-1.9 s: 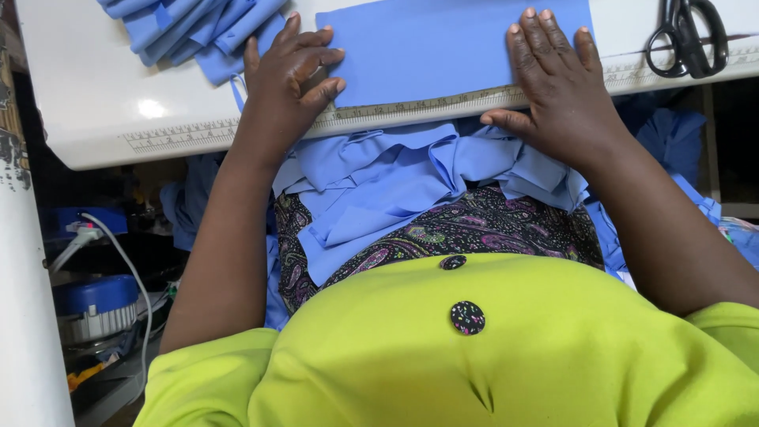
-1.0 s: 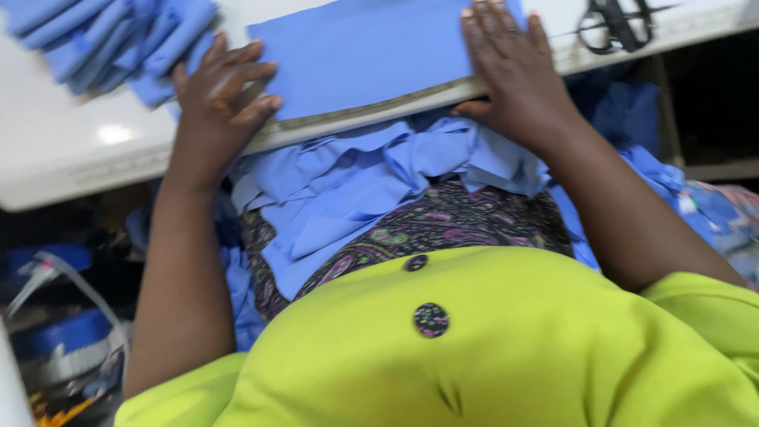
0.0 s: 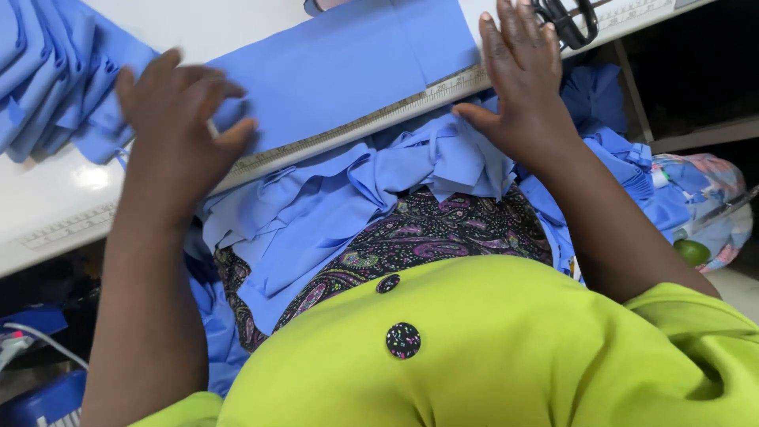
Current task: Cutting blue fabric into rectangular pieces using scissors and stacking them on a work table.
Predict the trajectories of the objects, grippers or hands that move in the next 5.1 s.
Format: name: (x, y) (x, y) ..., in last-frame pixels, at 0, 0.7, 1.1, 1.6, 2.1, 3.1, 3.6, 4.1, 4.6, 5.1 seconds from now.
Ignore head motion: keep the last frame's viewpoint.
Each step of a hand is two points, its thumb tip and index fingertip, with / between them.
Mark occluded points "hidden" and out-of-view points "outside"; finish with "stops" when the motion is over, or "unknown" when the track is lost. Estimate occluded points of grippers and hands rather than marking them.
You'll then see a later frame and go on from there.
black-handled tailor scissors: (565, 14) (544, 6) (535, 94) (421, 108) (428, 118) (416, 145) (404, 149) (388, 147) (418, 140) (443, 145)
folded blue fabric piece: (338, 74) (312, 79) (289, 104) (269, 102) (263, 109) (278, 129) (286, 127) (286, 127) (286, 127) (281, 111)
left hand: (256, 129)/(245, 101) (369, 109)/(381, 85) (339, 127)/(349, 96) (329, 118)/(334, 109) (328, 121)/(333, 105) (333, 122)/(338, 116) (377, 162)/(349, 182) (432, 225)/(396, 248) (420, 238)/(389, 250) (338, 125)/(328, 117)
right hand: (456, 106)/(482, 17) (549, 45)/(566, 2) (545, 156)/(566, 149) (425, 196)/(472, 151) (441, 186)/(479, 166) (450, 210)/(453, 200) (457, 212)/(434, 205) (424, 188)/(423, 204) (458, 160)/(458, 169) (505, 195)/(466, 201)

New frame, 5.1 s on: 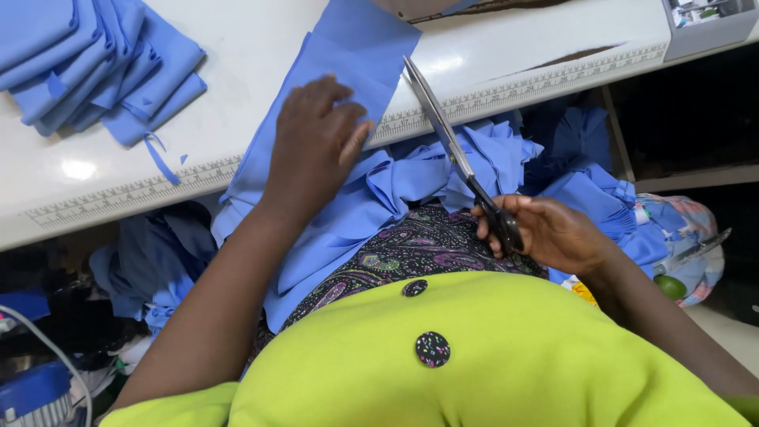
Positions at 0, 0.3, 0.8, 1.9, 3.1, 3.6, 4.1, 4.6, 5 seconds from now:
black-handled tailor scissors: (460, 160) (469, 165) (454, 143) (398, 102) (550, 133) (530, 133) (507, 135) (508, 150) (457, 123)
folded blue fabric piece: (323, 113) (317, 110) (309, 115) (288, 116) (323, 146) outside (298, 42) (299, 75) (299, 76)
left hand: (372, 131)/(361, 123) (357, 133)/(353, 108) (353, 138)/(353, 106) (346, 134)/(344, 100) (346, 82)/(340, 56) outside (348, 104)/(337, 78) (354, 90)/(302, 31) (394, 117)/(310, 45)
right hand: (518, 209)/(478, 214) (515, 234)/(488, 222) (466, 218)/(511, 195) (404, 159)/(450, 155) (534, 181)/(516, 200) (510, 197)/(508, 209) (502, 205)/(518, 210) (527, 201)/(562, 200) (465, 203)/(510, 170)

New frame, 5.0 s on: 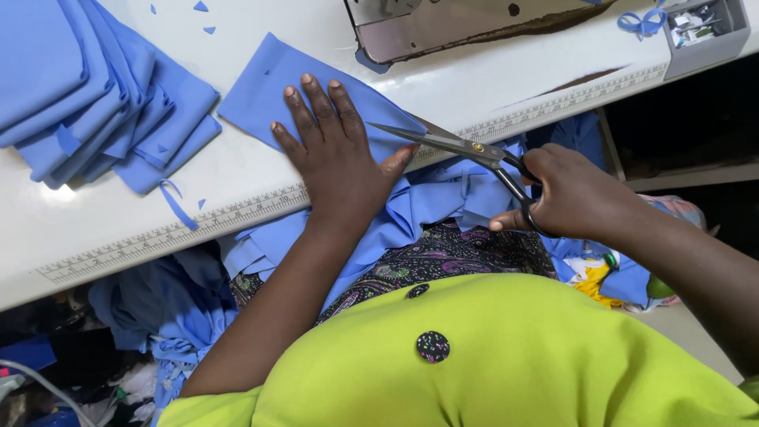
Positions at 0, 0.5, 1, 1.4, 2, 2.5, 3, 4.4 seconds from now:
black-handled tailor scissors: (479, 151) (477, 162) (438, 136) (429, 135) (415, 124) (357, 99) (362, 105) (521, 201)
folded blue fabric piece: (323, 113) (317, 112) (328, 128) (325, 127) (324, 128) (325, 132) (322, 127) (377, 223)
left hand: (415, 146)/(332, 80) (413, 151)/(328, 83) (352, 130)/(273, 76) (352, 132)/(271, 77) (352, 132)/(267, 78) (351, 133)/(268, 80) (355, 133)/(270, 79) (360, 174)/(355, 155)
right hand: (491, 230)/(532, 196) (492, 216)/(541, 213) (451, 200)/(500, 181) (450, 198)/(499, 180) (446, 185)/(492, 168) (393, 168)/(442, 136) (393, 160)/(438, 149) (504, 250)/(544, 220)

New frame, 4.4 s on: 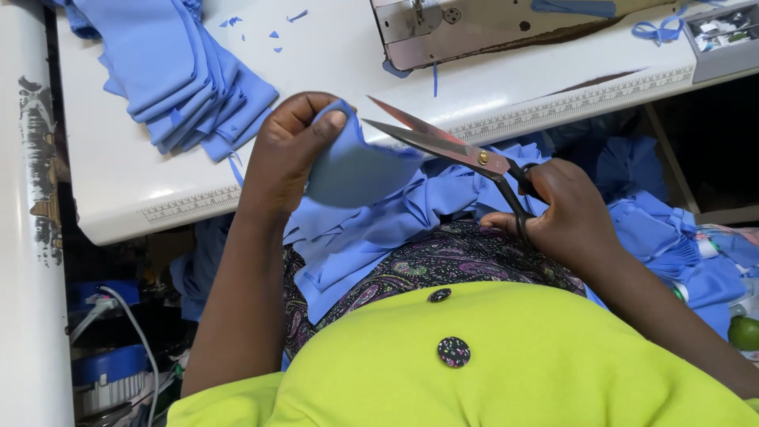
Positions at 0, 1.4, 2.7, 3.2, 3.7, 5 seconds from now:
black-handled tailor scissors: (484, 160) (527, 140) (538, 55) stops
folded blue fabric piece: hidden hidden (351, 242) (311, 190) (298, 183) (281, 156)
left hand: (342, 119)/(344, 111) (177, 82)/(132, 54) (322, 253)/(324, 199) (160, 170)/(138, 173) (59, 167)/(53, 154) (114, 50)/(111, 44)
right hand: (487, 220)/(525, 195) (514, 192)/(534, 199) (369, 230)/(358, 223) (474, 179)/(468, 172) (488, 156)/(490, 144) (476, 94)/(481, 100)

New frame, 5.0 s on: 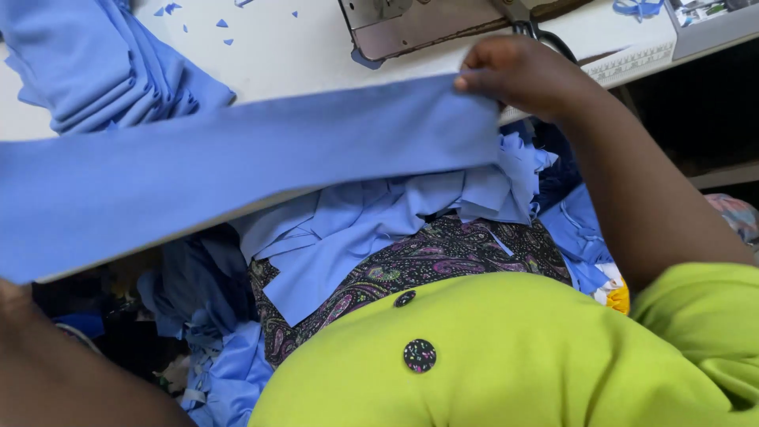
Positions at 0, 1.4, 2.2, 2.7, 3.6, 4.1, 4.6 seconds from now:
folded blue fabric piece: (243, 166) (331, 106) (342, 120) (340, 87) (343, 93) (355, 112) (351, 106)
left hand: (14, 51)/(10, 42) (233, 102)/(222, 105) (210, 123)/(185, 119) (261, 126)/(257, 115) (240, 105)/(224, 110) (259, 129)/(240, 134) (278, 156)/(273, 138)
right hand: (457, 84)/(463, 89) (400, 75)/(407, 33) (443, 71)/(439, 73) (432, 73)/(423, 65) (414, 73)/(438, 35) (423, 72)/(438, 64) unknown

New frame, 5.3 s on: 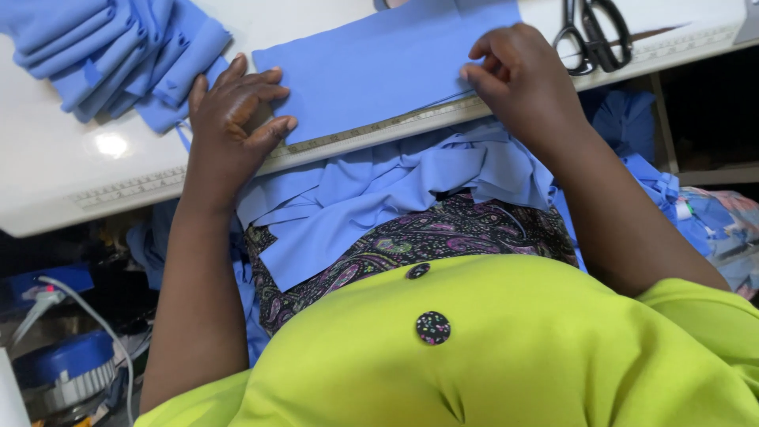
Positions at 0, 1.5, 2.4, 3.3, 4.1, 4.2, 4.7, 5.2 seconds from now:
black-handled tailor scissors: (592, 30) (592, 30) (534, 132) (458, 107) (473, 79) (565, 84) (572, 120) (586, 121)
folded blue fabric piece: (379, 69) (373, 62) (357, 83) (341, 89) (331, 107) (333, 105) (323, 110) outside
small blue fabric offcut: hidden hidden hidden (390, 27) (496, 3) (623, 44) hidden hidden
left hand: (294, 122)/(287, 98) (443, 94)/(463, 92) (387, 114)/(400, 91) (389, 114)/(393, 97) (391, 109)/(394, 97) (391, 95)/(391, 92) (341, 14)/(338, 12) (355, 79)/(352, 75)
right hand: (469, 69)/(479, 63) (483, 71)/(480, 59) (566, 211)/(584, 200) (474, 180)/(520, 167) (490, 115)/(500, 148) (553, 107)/(533, 151) (548, 178)/(534, 197) (551, 176)/(540, 196)

